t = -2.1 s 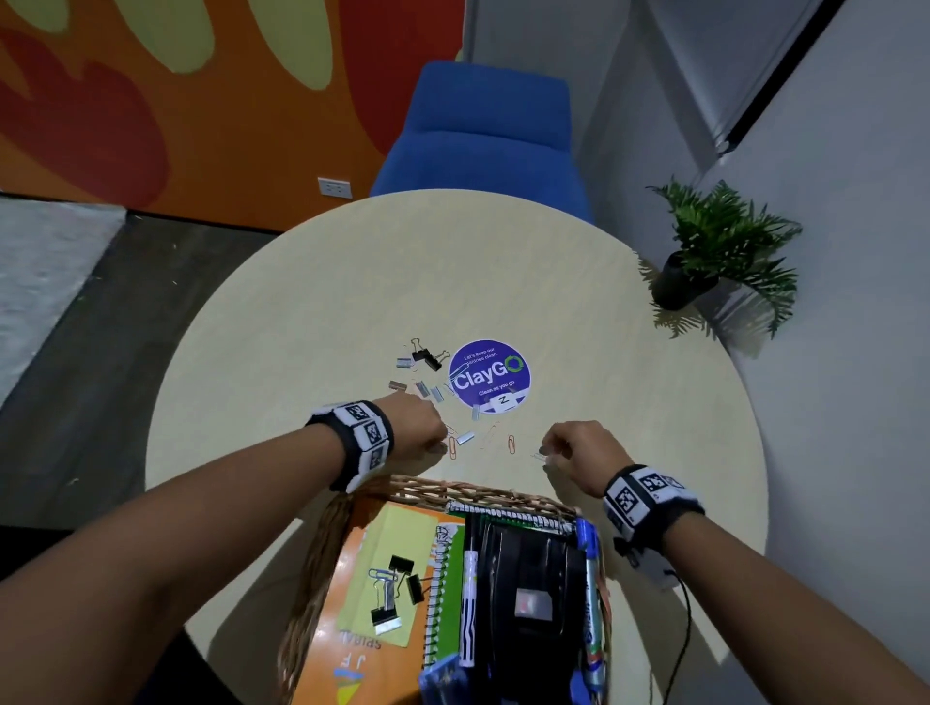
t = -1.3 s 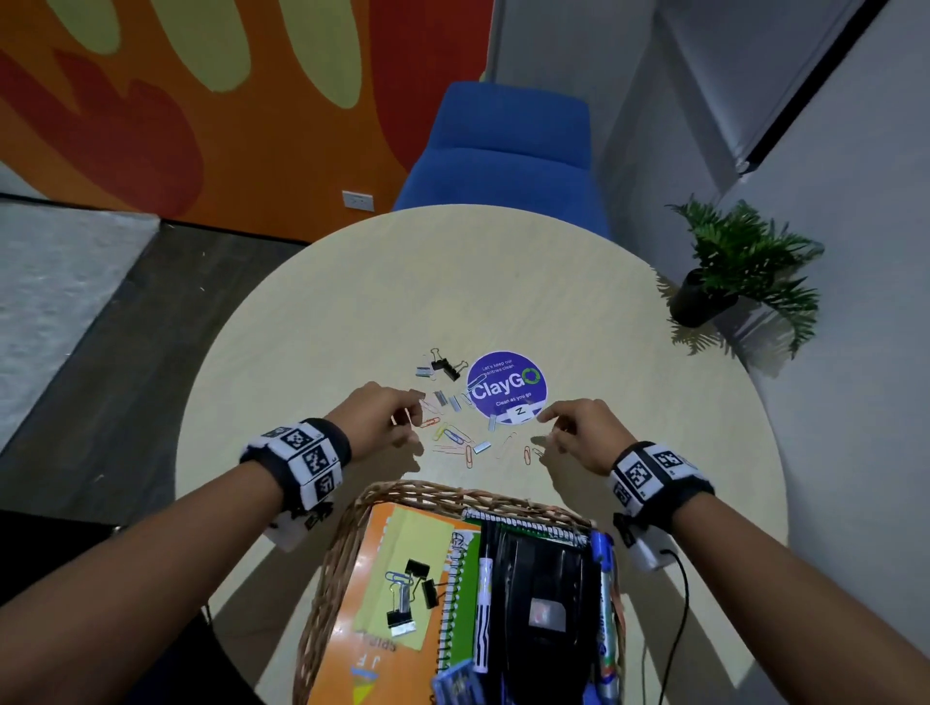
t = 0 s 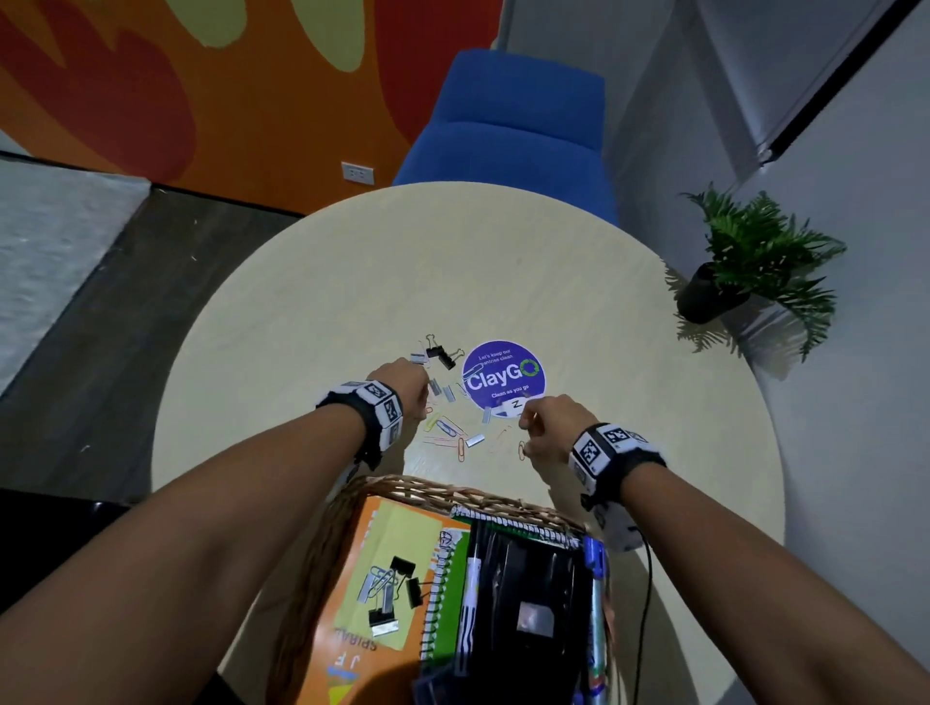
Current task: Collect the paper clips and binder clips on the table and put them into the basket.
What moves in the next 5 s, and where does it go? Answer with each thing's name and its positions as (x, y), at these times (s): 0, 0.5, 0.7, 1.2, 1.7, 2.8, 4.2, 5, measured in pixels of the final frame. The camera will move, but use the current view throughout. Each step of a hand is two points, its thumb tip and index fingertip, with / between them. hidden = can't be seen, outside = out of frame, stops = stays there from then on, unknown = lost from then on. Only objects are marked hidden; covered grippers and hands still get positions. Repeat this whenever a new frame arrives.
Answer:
red paper clip: (522, 449) (518, 441) (516, 437) (512, 428) hidden hidden hidden hidden
left hand: (423, 411)/(414, 403) (420, 397)/(406, 399) (400, 398)/(404, 397) (367, 562)/(383, 568) (363, 424)/(370, 415) (400, 380)/(405, 372) (408, 387)/(408, 382) (373, 443)/(378, 438)
right hand: (529, 450)/(527, 432) (526, 444)/(527, 442) (535, 436)/(526, 438) (522, 434)/(522, 432) (418, 519)/(403, 517) (498, 411)/(499, 415) (509, 431)/(504, 436) (518, 425)/(509, 423)

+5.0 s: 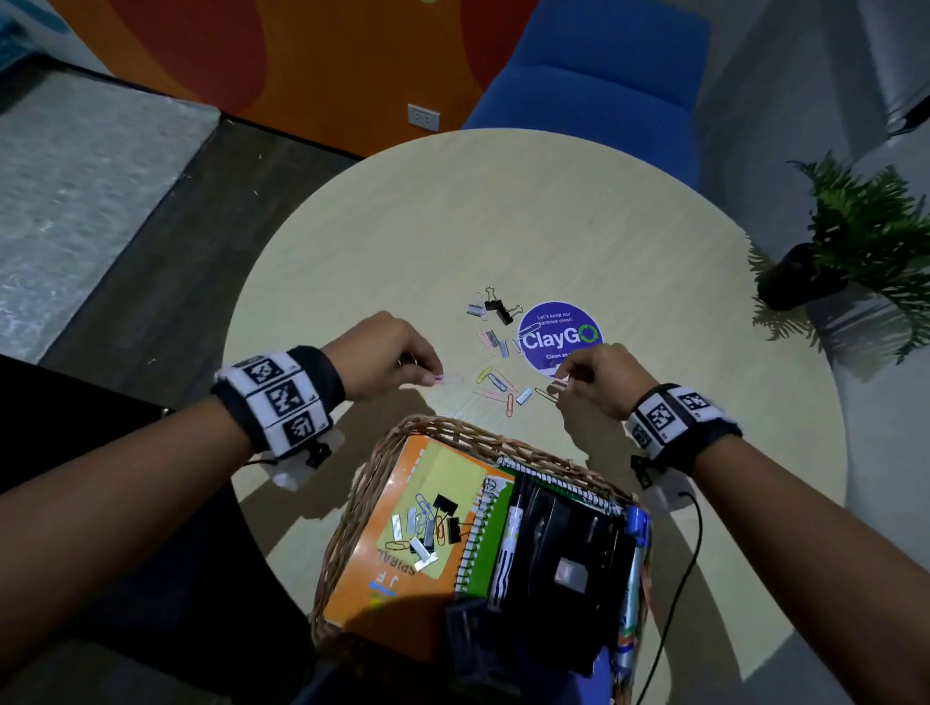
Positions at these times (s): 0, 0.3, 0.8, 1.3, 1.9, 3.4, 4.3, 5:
silver staple strip: (525, 395) (525, 395) (525, 395) (525, 395) (525, 395) (524, 396) (532, 379) (427, 519)
silver staple strip: (475, 310) (475, 310) (475, 310) (475, 310) (475, 310) (479, 311) hidden (415, 580)
left hand: (433, 382)/(436, 379) (417, 466)/(428, 467) (417, 354)/(423, 351) (481, 334)/(480, 327) (449, 347)/(456, 344) (469, 313)/(474, 305) (456, 390)/(460, 390) (375, 449)/(395, 445)
right hand: (573, 387)/(563, 385) (534, 391)/(518, 387) (509, 383)/(495, 377) (543, 347)/(529, 336) (562, 343)/(564, 356) (543, 391)/(538, 387) (544, 382)/(543, 388) (434, 489)/(426, 495)

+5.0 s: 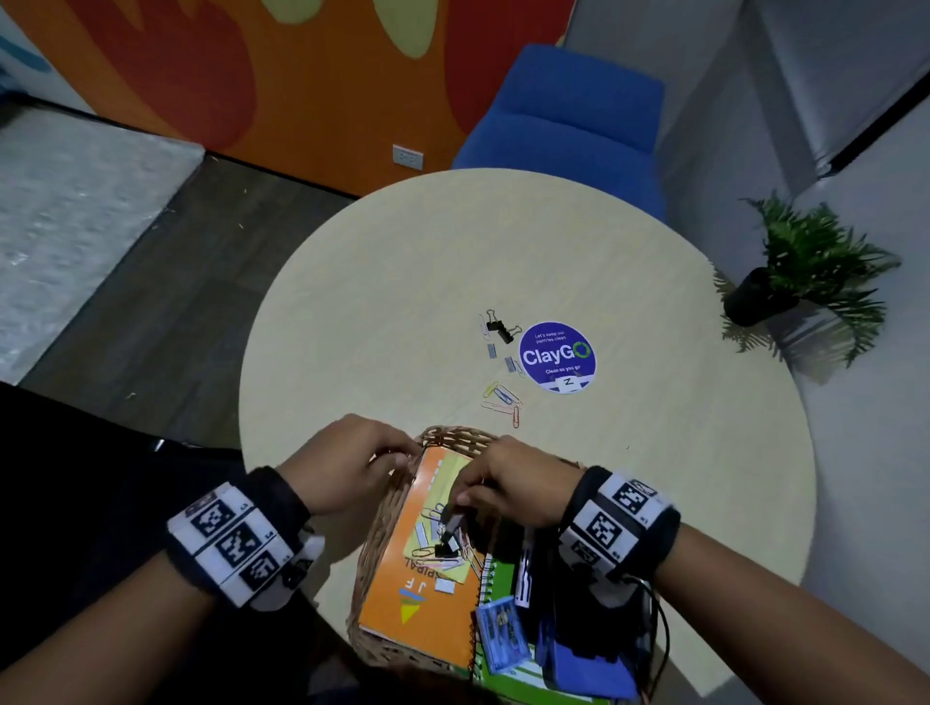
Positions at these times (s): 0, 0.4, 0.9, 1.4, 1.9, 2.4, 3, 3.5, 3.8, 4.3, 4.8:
black binder clip: (494, 324) (494, 324) (506, 327) (510, 321) (441, 473) (431, 519) (419, 576) stops
black binder clip: (506, 334) (506, 334) (518, 337) (570, 358) (530, 460) (471, 517) (475, 559) stops
silver staple strip: (510, 363) (510, 363) (510, 363) (510, 363) (510, 363) (510, 363) (507, 364) (504, 364) (523, 364) (481, 475) (464, 492)
silver staple strip: (491, 350) (491, 350) (491, 350) (491, 350) (491, 350) (491, 350) (483, 361) (474, 373) (467, 381) hidden hidden
left hand: (406, 457)/(422, 454) (468, 334)/(470, 328) (504, 322)/(502, 319) (504, 325)/(509, 320) (446, 484)/(465, 449) (419, 527)/(429, 498) (503, 350)/(502, 345) (488, 345)/(488, 344) (464, 389)/(471, 384) (412, 432)/(434, 430) (460, 338)/(461, 332)
right hand: (462, 492)/(453, 499) (535, 352)/(530, 341) (517, 334)/(520, 337) (565, 359)/(571, 356) (532, 471)/(539, 464) (460, 533)/(461, 509) (525, 361)/(518, 346) (513, 362)/(515, 358) (522, 367)/(527, 359) (486, 480)/(480, 461) (537, 378)/(538, 373)

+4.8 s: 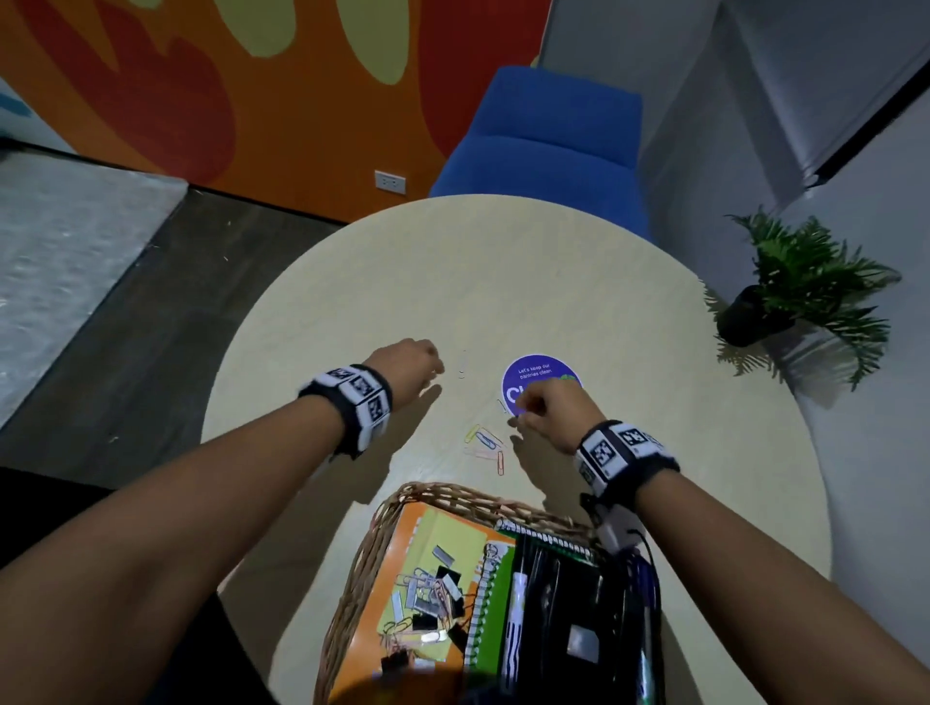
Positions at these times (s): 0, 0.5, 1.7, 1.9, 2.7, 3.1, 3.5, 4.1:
yellow paper clip: (472, 433) (472, 433) (472, 433) (472, 433) (458, 433) (450, 433) hidden hidden
left hand: (436, 382)/(438, 373) (445, 377)/(444, 387) (359, 524)/(380, 515) (370, 459)/(378, 443) (462, 427)/(463, 428) (442, 408)/(445, 412) (432, 544)/(439, 544) (394, 464)/(403, 451)
right hand: (519, 422)/(521, 416) (512, 406)/(516, 403) (459, 595)/(440, 590) (497, 490)/(486, 468) (515, 438)/(515, 434) (536, 419)/(543, 423) (514, 491)/(494, 488) (500, 513)/(484, 506)

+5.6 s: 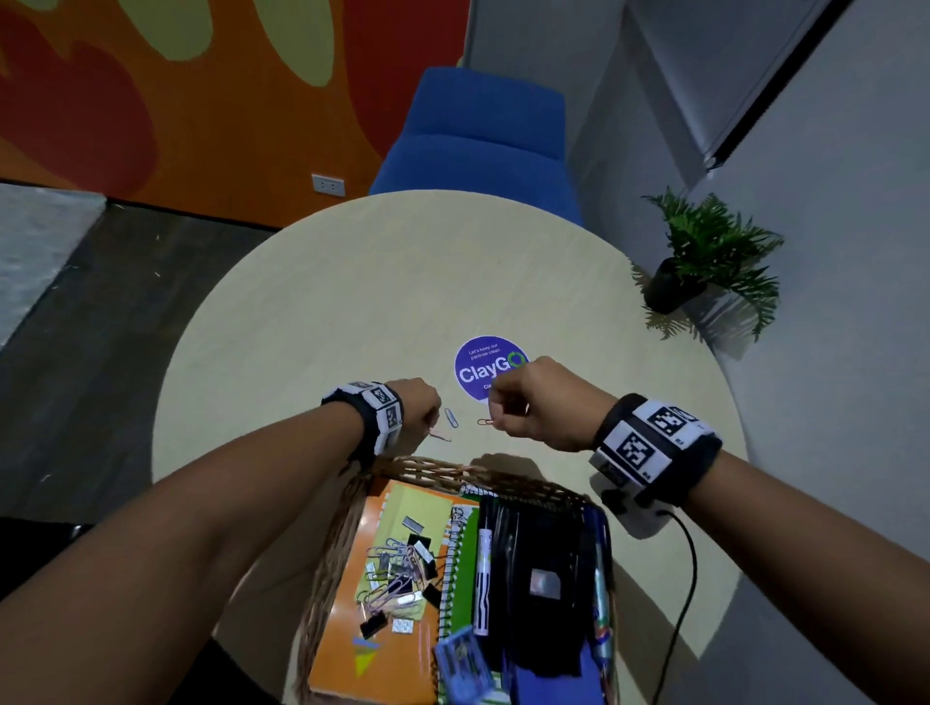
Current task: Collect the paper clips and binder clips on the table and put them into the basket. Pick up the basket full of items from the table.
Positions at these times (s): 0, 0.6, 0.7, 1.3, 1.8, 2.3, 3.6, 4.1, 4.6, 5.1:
wicker basket of stationery: (462, 589) (462, 589) (462, 589) (462, 589) (462, 589) (462, 589) (505, 542) (619, 439) (662, 406) (671, 402)
red paper clip: (487, 422) (423, 644) (423, 644) (423, 644) (423, 644) (423, 644) hidden hidden hidden hidden
blue paper clip: (450, 417) (450, 417) (450, 417) (426, 467) (397, 527) hidden hidden hidden hidden hidden
pink paper clip: (439, 436) (357, 562) (362, 588) hidden hidden hidden hidden hidden hidden hidden
left hand: (423, 424)/(424, 427) (350, 559)/(349, 560) (354, 584)/(363, 587) (257, 628)/(271, 604) (294, 641)/(312, 629) outside/(329, 658) (408, 446)/(408, 452) (554, 321)/(555, 327) (617, 302)/(614, 308) (618, 307)/(617, 315)
right hand: (500, 420)/(501, 424) (482, 453)/(464, 444) (481, 434)/(465, 424) (458, 419)/(466, 409) (411, 528)/(394, 529) (580, 471)/(578, 442) (645, 600)/(602, 606) (757, 500)/(729, 500) (782, 450)/(749, 453) (780, 457)/(754, 456)

